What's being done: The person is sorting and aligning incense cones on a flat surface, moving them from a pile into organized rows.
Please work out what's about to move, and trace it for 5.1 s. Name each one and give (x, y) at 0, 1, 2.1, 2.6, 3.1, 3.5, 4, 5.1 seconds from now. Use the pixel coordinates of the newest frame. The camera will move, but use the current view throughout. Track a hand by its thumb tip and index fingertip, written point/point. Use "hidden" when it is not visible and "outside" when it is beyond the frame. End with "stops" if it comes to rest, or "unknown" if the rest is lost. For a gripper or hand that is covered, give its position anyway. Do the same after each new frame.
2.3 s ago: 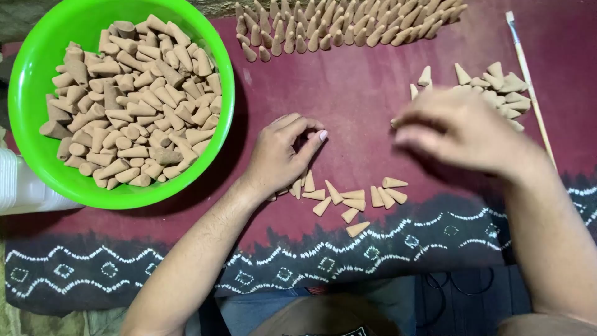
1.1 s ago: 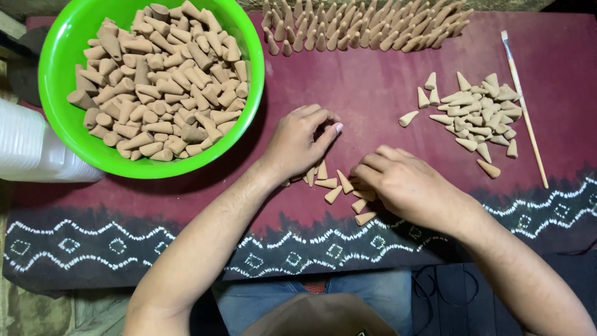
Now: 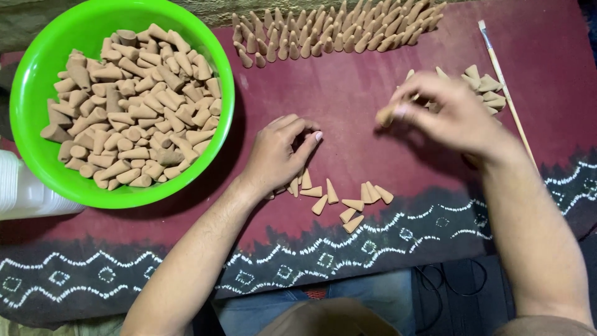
tan incense cone: (384, 116) (457, 27) hidden hidden hidden hidden hidden hidden
pale incense cone: (389, 118) (389, 118) (389, 118) (409, 111) hidden hidden hidden hidden
tan incense cone: (331, 191) (331, 191) (331, 191) (331, 191) (331, 191) (331, 191) (331, 191) (344, 164)
left hand: (320, 134)/(318, 133) (320, 133)/(318, 130) (321, 134)/(320, 129) (318, 136)/(320, 131) (319, 135)/(319, 131) (314, 131)/(315, 126) (314, 127)/(315, 121) (318, 166)/(319, 157)
right hand: (389, 110)/(382, 114) (437, 31)/(455, 18) (397, 95)/(401, 70) (406, 122)/(417, 113) (410, 109)/(424, 74) (416, 133)/(413, 114) (374, 207)/(377, 165) (338, 182)/(327, 161)

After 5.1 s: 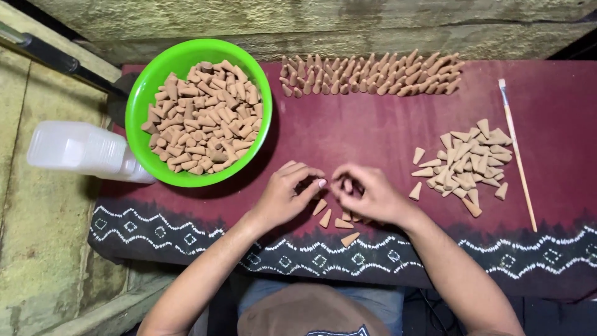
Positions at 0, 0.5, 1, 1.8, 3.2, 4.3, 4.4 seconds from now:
tan incense cone: (347, 186) (360, 159) (293, 102) (289, 100) hidden (289, 102) (289, 102)
left hand: (322, 183)/(324, 176) (357, 164)/(361, 152) (297, 109)/(297, 103) (293, 105)/(284, 93) (306, 108)/(305, 105) (293, 190)/(318, 185) (292, 193)/(313, 187)
right hand: (338, 199)/(331, 180) (368, 162)/(373, 146) (363, 158)/(363, 143) (354, 175)/(349, 163) (350, 192)/(343, 182) (378, 156)/(377, 146) (376, 154)/(374, 147)

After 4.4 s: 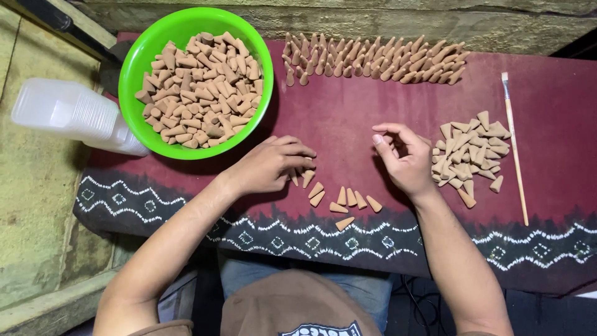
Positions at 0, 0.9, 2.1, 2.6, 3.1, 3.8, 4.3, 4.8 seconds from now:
tan incense cone: hidden (352, 150) (307, 62) (306, 70) (306, 78) stops
tan incense cone: (308, 177) hidden (316, 181) (316, 181) (316, 179) (323, 99) (324, 87) (325, 75)
left hand: (288, 173)/(310, 168) (349, 156)/(354, 144) (321, 75)/(311, 71) (323, 89)/(320, 75) (305, 186)/(319, 182) (326, 107)/(328, 99) (327, 78)/(320, 70) (321, 134)/(322, 128)
right hand: (376, 137)/(374, 130) (360, 148)/(357, 144) stops

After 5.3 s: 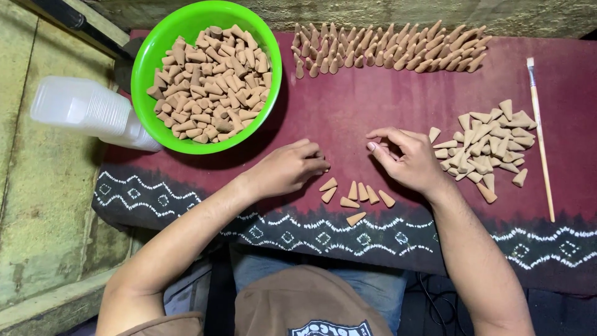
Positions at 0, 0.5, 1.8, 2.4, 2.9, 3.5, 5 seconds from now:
tan incense cone: (322, 169) (348, 110) (344, 68) stops
tan incense cone: (308, 171) (308, 171) (312, 176) (346, 121) (361, 66) (354, 69) (354, 69)
left hand: (320, 172)/(324, 168) (349, 118)/(350, 112) (305, 175)/(319, 177) (343, 126)/(351, 116) (358, 66)/(361, 64) (345, 102)/(355, 85) (312, 181)/(303, 175)
right hand: (372, 145)/(367, 136) (374, 145)/(369, 134) (369, 150)/(361, 139) (371, 144)/(364, 135) (374, 145)/(370, 138) (372, 147)/(368, 139) (360, 161)/(351, 153)

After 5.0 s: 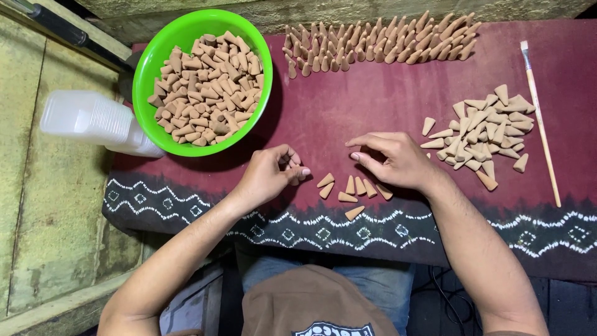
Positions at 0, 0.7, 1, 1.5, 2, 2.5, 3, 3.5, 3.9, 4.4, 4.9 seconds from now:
tan incense cone: (300, 172) (326, 134) (339, 119) (340, 116) (359, 87) (366, 63) (360, 64) (355, 65) stops
tan incense cone: (290, 170) hidden hidden hidden hidden hidden (367, 62) stops
tan incense cone: (350, 186) (350, 186) (350, 186) (350, 186) (350, 186) (350, 186) (350, 186) (350, 186) (350, 177) (350, 166) (354, 136)
tan incense cone: (360, 186) (360, 186) (360, 186) (360, 186) (360, 186) (360, 186) (360, 186) (360, 179) (360, 174) (361, 167) (358, 143)
left hand: (308, 177)/(299, 171) (317, 133)/(319, 133) (333, 116)/(336, 116) (332, 119)/(335, 120) (350, 83)/(355, 86) (353, 63)/(361, 60) (343, 62)/(358, 56) (331, 178)/(325, 168) (330, 158)/(332, 150) (348, 121)/(351, 118) (351, 140)/(356, 131)
right hand: (354, 154)/(343, 146) (355, 154)/(348, 145) (361, 147)/(353, 137) (361, 145)/(352, 139) (360, 146)/(354, 138) (360, 147)/(355, 140) (360, 146)/(355, 140) (359, 184)/(347, 172) (356, 205)/(348, 193) (354, 176)/(348, 169) (353, 143)/(358, 136)

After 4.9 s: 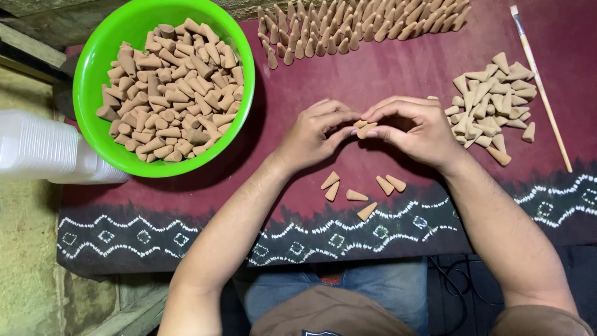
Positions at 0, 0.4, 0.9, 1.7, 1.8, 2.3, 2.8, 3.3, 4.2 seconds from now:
tan incense cone: (360, 124) (347, 103) (330, 84) (340, 92) (343, 94) (382, 47) (378, 45) stops
tan incense cone: (367, 132) (373, 100) (368, 46) stops
tan incense cone: (385, 186) (385, 186) (385, 186) (385, 186) (385, 186) (385, 186) (385, 186) (382, 183) (403, 59)
left hand: (358, 129)/(363, 118) (349, 111)/(346, 100) (331, 94)/(323, 90) (339, 101)/(332, 94) (341, 101)/(335, 94) (341, 101)/(338, 96) (340, 103)/(338, 98) (342, 102)/(341, 97) (343, 103)/(342, 101)
right hand: (362, 133)/(368, 123) (380, 97)/(382, 93) (366, 44)/(371, 39) (348, 99)/(347, 91) (349, 96)/(350, 83) (387, 42)/(383, 42) (384, 43)/(385, 29) (377, 195)/(374, 172) (399, 69)/(406, 58)

